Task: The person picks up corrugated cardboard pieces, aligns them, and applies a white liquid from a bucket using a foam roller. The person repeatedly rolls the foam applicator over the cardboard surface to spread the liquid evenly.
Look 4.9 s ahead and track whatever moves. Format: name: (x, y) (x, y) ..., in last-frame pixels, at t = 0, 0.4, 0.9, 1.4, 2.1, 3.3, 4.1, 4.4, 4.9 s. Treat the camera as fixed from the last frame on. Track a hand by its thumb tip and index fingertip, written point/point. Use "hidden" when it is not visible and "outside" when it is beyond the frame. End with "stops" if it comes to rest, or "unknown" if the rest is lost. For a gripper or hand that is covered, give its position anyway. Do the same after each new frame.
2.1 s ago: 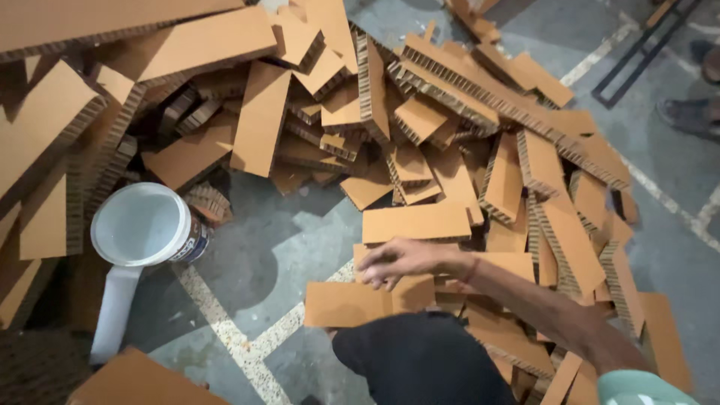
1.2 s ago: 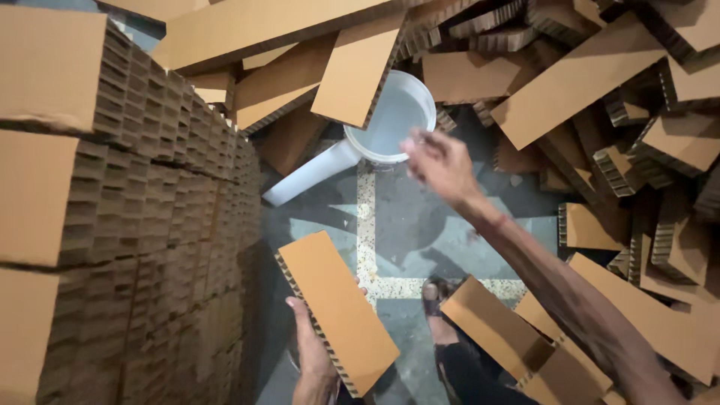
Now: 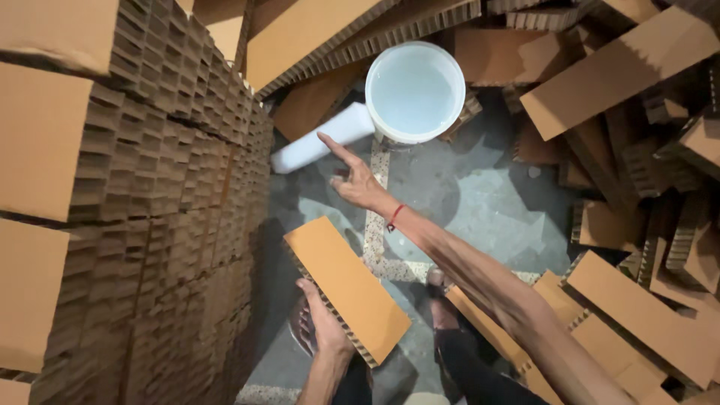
honeycomb cardboard block: (348, 290) (344, 287) (351, 290) (344, 267) (367, 261) (370, 269) (373, 279) (350, 267) (361, 272)
white foam strip: (322, 139) (391, 104) (440, 38) (465, 48) (483, 149) (492, 278) (507, 211) (471, 300) (469, 199)
left hand: (299, 280)/(351, 262) (297, 283)/(349, 265) (301, 282)/(356, 266) (292, 264)/(361, 242) (324, 259)/(372, 248) (337, 275)/(360, 264) (338, 276)/(364, 270) (316, 267)/(353, 256) (322, 263)/(358, 251)
right hand: (336, 182)/(319, 131) (396, 122)/(398, 80) (417, 75)/(419, 60) (479, 41)/(476, 44) (435, 200)/(429, 177) (421, 303)/(404, 284) (409, 243)/(414, 222) (414, 325)/(400, 309) (379, 240)/(367, 223)

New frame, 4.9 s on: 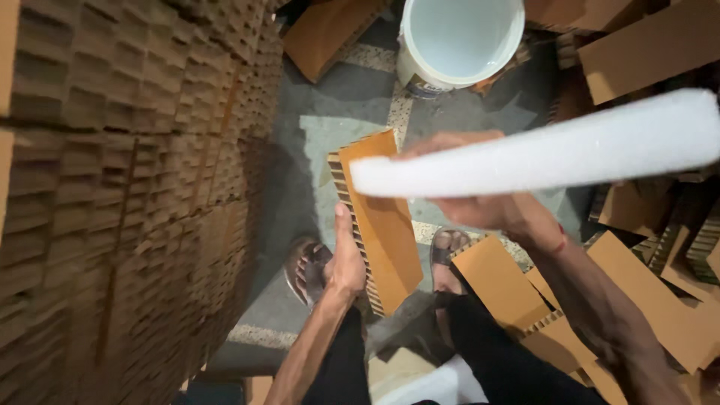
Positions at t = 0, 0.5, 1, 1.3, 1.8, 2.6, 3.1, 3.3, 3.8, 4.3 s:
honeycomb cardboard block: (378, 222) (377, 210) (383, 214) (374, 211) (364, 210) (360, 195) (358, 186) (357, 182) (387, 233) (388, 233)
white foam strip: (540, 154) (554, 204) (527, 216) (578, 202) (515, 211) (552, 147) (559, 147) (578, 152) outside outside
left hand: (338, 207)/(375, 199) (337, 201)/(377, 191) (346, 206)/(374, 196) (333, 201)/(383, 193) (323, 203)/(364, 194) unknown
right hand: (416, 189)/(406, 168) (441, 233)/(429, 218) (455, 252)/(423, 228) (475, 235)/(461, 206) (452, 240)/(429, 222) (493, 167)/(502, 146) (508, 160)/(509, 146) (520, 156)/(519, 143) (528, 22)/outside outside

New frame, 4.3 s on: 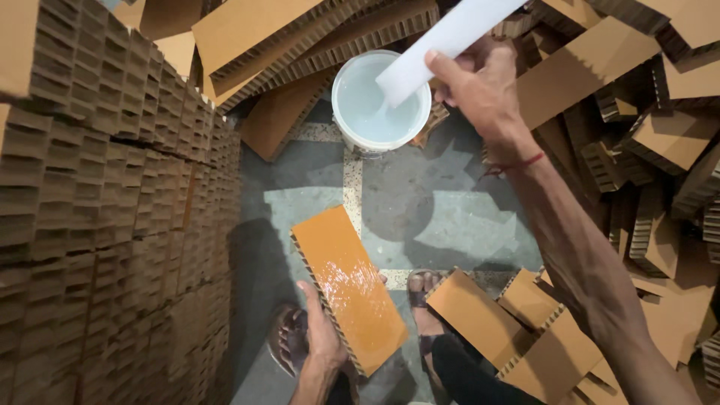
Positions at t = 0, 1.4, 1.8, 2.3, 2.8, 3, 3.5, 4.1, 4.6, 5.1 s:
honeycomb cardboard block: (350, 288) (296, 279) (262, 292) (275, 289) (268, 288) (297, 277) (267, 284) (267, 272) (265, 273) (253, 280)
white foam strip: (452, 36) (451, 159) (454, 275) (424, 225) (456, 265) (436, 184) (466, 273) (459, 261) (486, 234) (492, 240)
left hand: (300, 283)/(359, 267) (282, 273)/(336, 253) (277, 276)/(331, 250) (282, 271)/(335, 247) (275, 273)/(331, 247) (287, 270)/(337, 250) (271, 273)/(319, 248) (263, 278)/(300, 249) (319, 286)/(257, 274) (333, 286)/(254, 288)
right hand: (431, 63)/(431, 62) (375, 216)/(367, 196) (392, 313)/(371, 296) (373, 274)/(354, 248) (410, 299)/(386, 289) (375, 217)/(358, 204) (405, 329)/(381, 309) (411, 293)/(386, 280) (407, 285)/(412, 269) (423, 296)/(420, 276)

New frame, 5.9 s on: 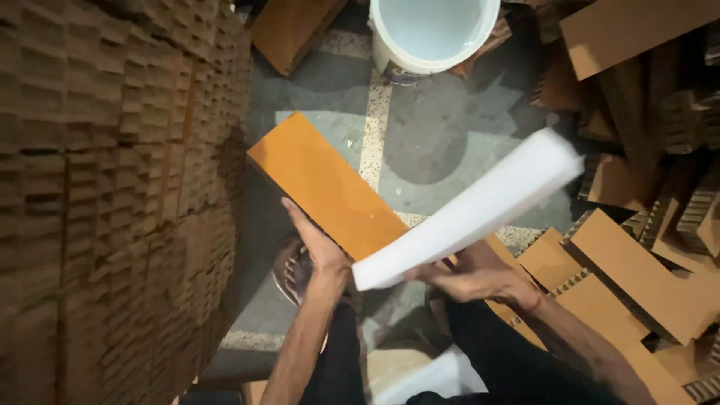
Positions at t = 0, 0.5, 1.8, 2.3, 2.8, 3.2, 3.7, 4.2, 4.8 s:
honeycomb cardboard block: (328, 189) (305, 160) stops
white foam strip: (472, 214) (679, 181) outside outside (494, 32) (530, 37) (573, 137) (580, 161) (560, 254)
honeycomb cardboard block: (504, 281) (504, 281) (389, 222) (387, 192) (385, 160) (409, 231) (383, 209) (386, 224) (387, 229)
left hand: (284, 206)/(315, 180) (439, 218)/(432, 198) (342, 172)/(361, 164) unknown
right hand: (422, 265)/(417, 243) (571, 164)/(607, 148) outside outside (493, 50)/(478, 52) (526, 61)/(507, 55) (460, 173)/(471, 138) (450, 187)/(462, 157) (440, 246)/(440, 228)

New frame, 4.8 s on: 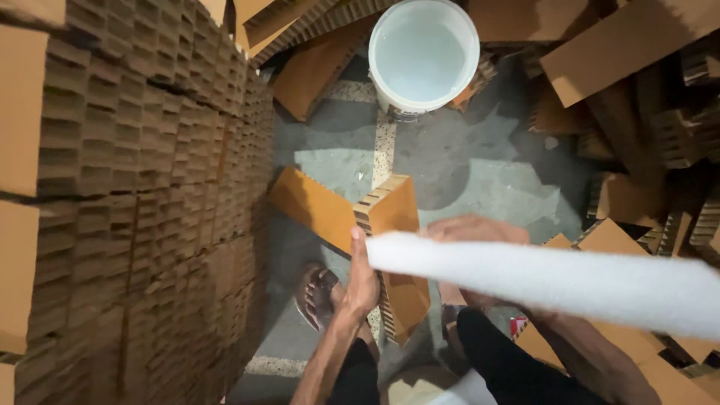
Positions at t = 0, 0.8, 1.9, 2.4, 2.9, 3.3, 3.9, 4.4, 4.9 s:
white foam strip: (549, 279) (560, 224) (502, 295) (521, 171) (505, 258) (469, 18) (493, 32) (515, 111) (527, 206)
honeycomb cardboard block: (394, 261) (389, 257) (363, 234) (374, 246) (351, 240) (372, 249) (387, 245) (374, 228) (352, 221)
left hand: (352, 231)/(387, 228) (351, 234)/(383, 225) (317, 213)/(358, 202) (318, 213)/(359, 202) (290, 218)/(334, 195) (297, 222)/(365, 201) (327, 218)/(388, 209) (315, 221)/(378, 211) (299, 227)/(344, 203)
right hand: (441, 275)/(441, 259) (452, 224)/(461, 206) (426, 299)/(412, 289) (433, 209)/(417, 177) (462, 277)/(450, 252) (448, 64)/(449, 45) (493, 27)/(491, 36) (437, 190)/(424, 167) (448, 264)/(425, 241)

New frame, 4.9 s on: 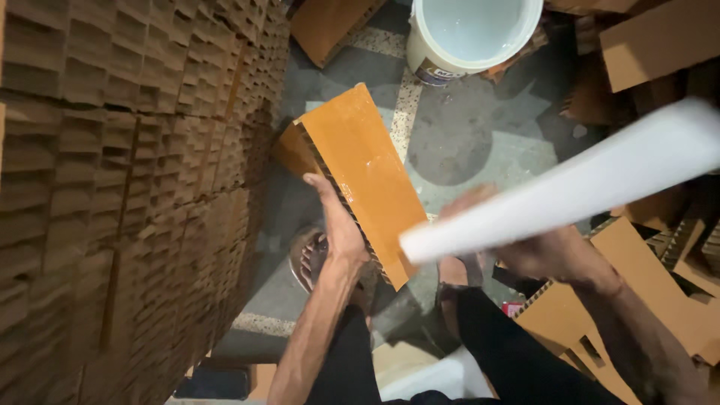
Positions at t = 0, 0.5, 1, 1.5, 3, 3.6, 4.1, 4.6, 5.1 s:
white foam strip: (568, 189) (525, 177) (525, 170) (550, 214) (569, 152) (551, 210) (557, 202) (567, 211) (572, 203)
honeycomb cardboard block: (362, 185) (365, 184) (359, 182) (361, 181) (354, 179) (321, 171) (315, 174) (307, 176) (304, 178)
left hand: (306, 184)/(354, 165) (307, 181)/(356, 162) (302, 178)/(363, 160) (303, 181)/(358, 163) (302, 183)/(342, 159) (262, 190)/(315, 147) (355, 198)/(262, 191) (329, 195)/(260, 176) (254, 213)/(281, 151)
right hand: (467, 242)/(446, 214) (427, 216)/(415, 189) (471, 219)/(430, 188) (485, 261)/(450, 241) (472, 188)/(449, 176) (467, 246)/(454, 223) (444, 229)/(457, 191) (461, 233)/(468, 203) (471, 225)/(478, 200)

